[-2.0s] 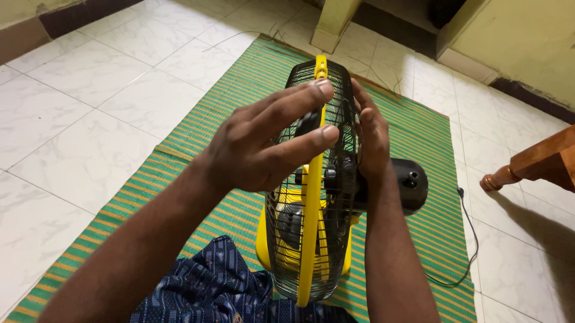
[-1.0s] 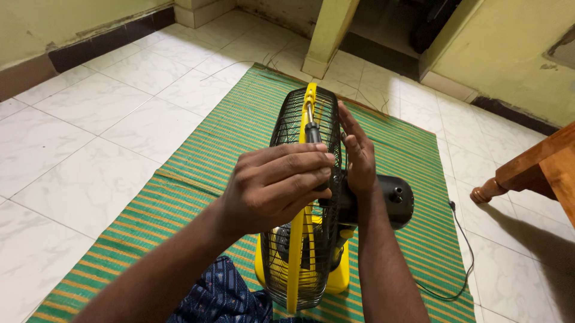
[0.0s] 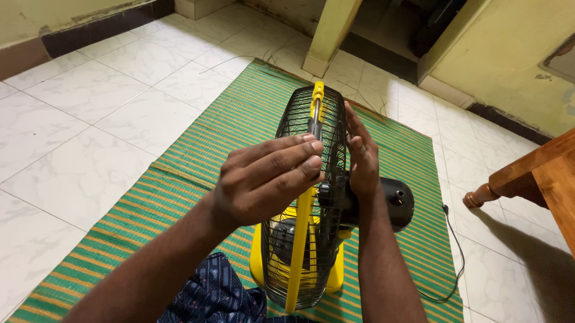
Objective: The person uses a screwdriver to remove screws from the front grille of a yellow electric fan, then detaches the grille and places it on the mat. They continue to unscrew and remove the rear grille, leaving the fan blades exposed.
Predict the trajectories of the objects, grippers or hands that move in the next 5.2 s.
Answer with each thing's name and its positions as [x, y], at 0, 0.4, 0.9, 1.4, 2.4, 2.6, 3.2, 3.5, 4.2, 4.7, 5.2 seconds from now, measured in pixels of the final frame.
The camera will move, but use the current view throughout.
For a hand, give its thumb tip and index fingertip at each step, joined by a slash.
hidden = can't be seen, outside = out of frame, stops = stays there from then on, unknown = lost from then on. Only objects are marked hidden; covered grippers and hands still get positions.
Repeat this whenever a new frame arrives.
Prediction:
black-handled screwdriver: [315, 130] [312, 136] [314, 132] [315, 133] [317, 146] [315, 146] [272, 139] [246, 113] [224, 148] [208, 132] [197, 154]
yellow electric table fan: [327, 203] [327, 203] [328, 204] [328, 205] [332, 205] [334, 202] [337, 208] [337, 206] [283, 176] [275, 169] [280, 175]
left hand: [323, 176]/[321, 162] [333, 186]/[333, 164] [322, 175]/[321, 158] [337, 192]/[314, 166] [339, 183]/[304, 172] [328, 172]/[298, 167] [260, 168]/[247, 149] [239, 140]/[218, 128] [197, 157]/[197, 145] [185, 147]/[189, 139] [177, 153]/[182, 139]
right hand: [357, 139]/[346, 104] [357, 138]/[346, 104] [360, 139]/[346, 105] [358, 140]/[346, 105] [359, 141]/[350, 108] [356, 140]/[350, 109] [356, 138]/[353, 107] [356, 140]/[350, 108] [373, 126]/[361, 110] [316, 152]/[333, 114] [308, 157]/[328, 121]

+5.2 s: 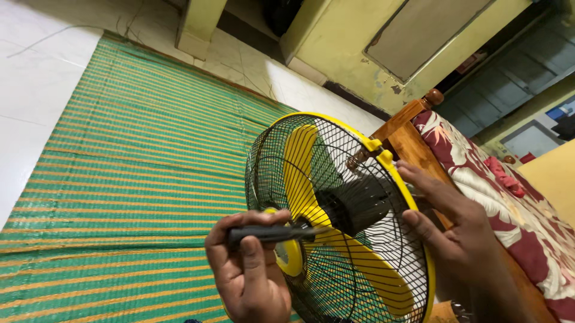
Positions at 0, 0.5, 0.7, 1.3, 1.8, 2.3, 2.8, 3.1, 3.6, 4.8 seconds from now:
black-handled screwdriver: [277, 234] hidden hidden hidden [305, 248] [134, 229] [134, 217] [127, 220] [28, 265] hidden
black wire front grille with round badge: [289, 240] [281, 228] [279, 224] [276, 228] [246, 242] [166, 256] [168, 250] [163, 247] [118, 246] [37, 224]
yellow electric table fan: [328, 220] [339, 216] [335, 213] [332, 215] [332, 218] [320, 209] stops
left hand: [249, 241]/[238, 217] [390, 295]/[360, 220] [385, 291]/[357, 223] [386, 305]/[350, 226] [336, 262]/[303, 219] [197, 210]/[137, 187] [181, 213]/[145, 196] [158, 214]/[138, 209] [60, 229]/[41, 230] [235, 262]/[232, 209]
right hand: [407, 214]/[404, 173] [417, 245]/[419, 194] [422, 245]/[420, 196] [428, 243]/[427, 198] [426, 243]/[428, 194] outside/[362, 310] outside/[224, 302] outside/[208, 319] [180, 317]/[170, 307] [236, 297]/[250, 258]

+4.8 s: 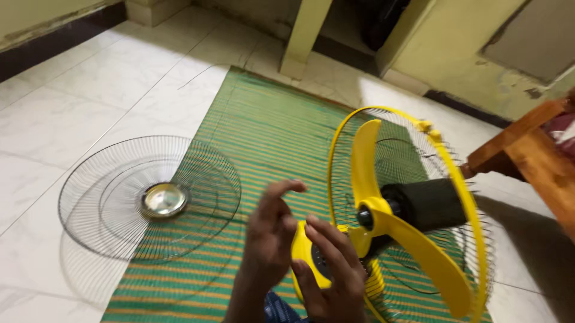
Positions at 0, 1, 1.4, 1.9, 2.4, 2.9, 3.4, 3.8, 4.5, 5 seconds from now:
black-handled screwdriver: hidden outside outside outside outside [534, 204] [504, 180] [502, 176] [497, 177] [496, 171]
yellow electric table fan: [386, 215] [392, 225] [401, 222] [401, 222] [401, 222] [392, 223] [391, 222] stops
left hand: [291, 219]/[294, 184] outside [453, 269]/[447, 243] [572, 127]/[559, 120] [411, 194]/[405, 170] [508, 264]/[434, 185] [492, 263]/[443, 192] [497, 263]/[443, 191] [490, 264]/[438, 190] [479, 267]/[461, 208]
right hand: [294, 259]/[307, 227] outside outside/[560, 292] outside outside [545, 228]/[570, 213] [519, 210]/[537, 189] [510, 202]/[524, 182] [500, 199]/[514, 177] [496, 202]/[508, 175]

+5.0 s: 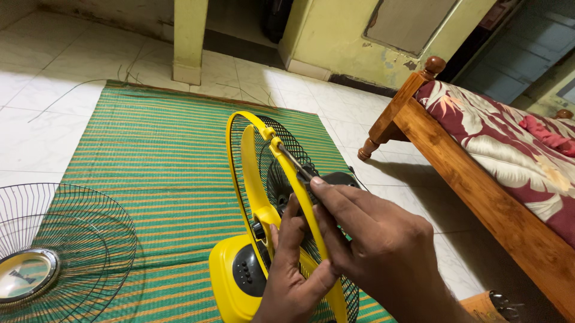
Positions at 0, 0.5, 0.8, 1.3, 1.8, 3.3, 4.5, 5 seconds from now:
left hand: [337, 267]/[318, 209] [340, 261]/[322, 207] [341, 258]/[318, 199] [348, 262]/[325, 205] [343, 260]/[324, 206] [345, 260]/[329, 211] [349, 261]/[331, 208] [344, 258]/[329, 214]
right hand: [318, 209]/[318, 181] [317, 202]/[316, 176] [316, 193]/[322, 178] [320, 200]/[317, 168] [316, 191]/[319, 180] [314, 194]/[323, 179] [311, 189]/[320, 177] [310, 186]/[319, 171]

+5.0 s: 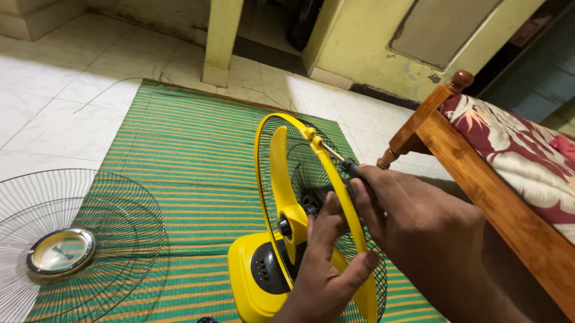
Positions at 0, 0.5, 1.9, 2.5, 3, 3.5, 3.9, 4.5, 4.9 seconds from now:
yellow electric table fan: [306, 224] [311, 221] [301, 218] [297, 219] [298, 219] [297, 219] stops
right hand: [356, 184]/[365, 171] [356, 182]/[365, 169] [352, 187]/[353, 171] [351, 190]/[356, 168] [352, 182]/[357, 167] [354, 183]/[359, 169] [348, 197]/[350, 167] [347, 195]/[351, 169] [354, 178]/[359, 165]

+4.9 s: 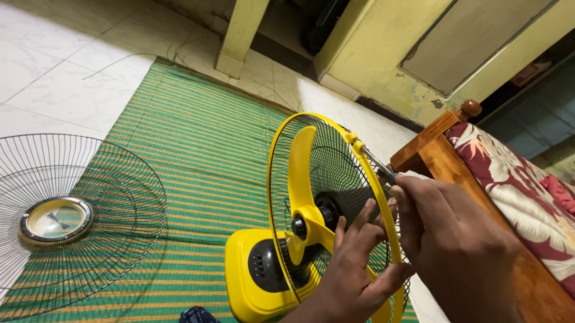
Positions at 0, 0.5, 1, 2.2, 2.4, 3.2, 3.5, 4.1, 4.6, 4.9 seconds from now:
black-handled screwdriver: [388, 177] [387, 174] [387, 177] [389, 176] [387, 181] [384, 182] [386, 178] [387, 176] [384, 176] [403, 182]
right hand: [399, 191]/[407, 180] [393, 196]/[398, 182] [388, 212]/[395, 180] [398, 197]/[404, 181] [389, 206]/[400, 181] [385, 215]/[391, 182] [397, 202]/[398, 177] [395, 205]/[397, 179] [391, 205]/[391, 176] [421, 201]/[416, 174]

